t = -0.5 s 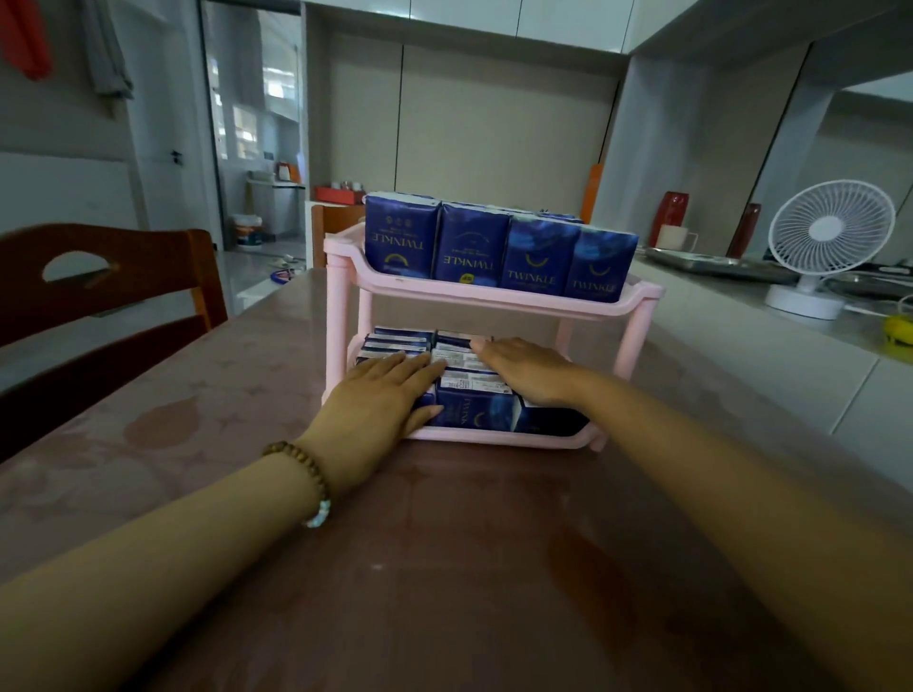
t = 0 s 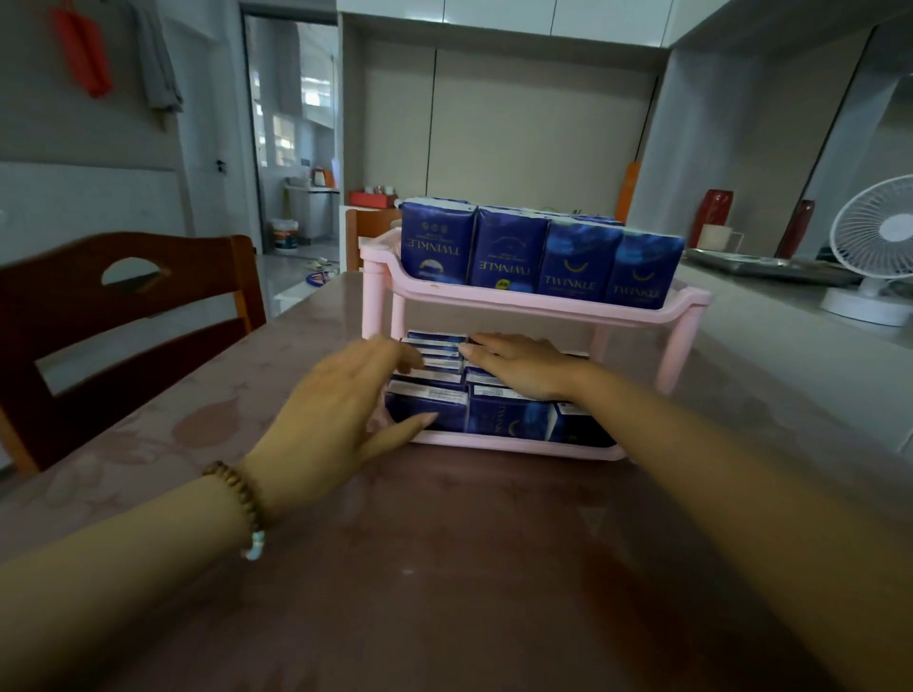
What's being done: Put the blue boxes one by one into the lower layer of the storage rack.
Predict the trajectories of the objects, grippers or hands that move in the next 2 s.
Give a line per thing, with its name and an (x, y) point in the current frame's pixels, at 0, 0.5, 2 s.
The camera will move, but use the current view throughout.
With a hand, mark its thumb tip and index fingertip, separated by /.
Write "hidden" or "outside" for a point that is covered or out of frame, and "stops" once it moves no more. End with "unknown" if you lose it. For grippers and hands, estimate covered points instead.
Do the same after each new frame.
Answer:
right hand: (460, 344)/(468, 333) (417, 321)/(434, 327) (521, 342)/(527, 327)

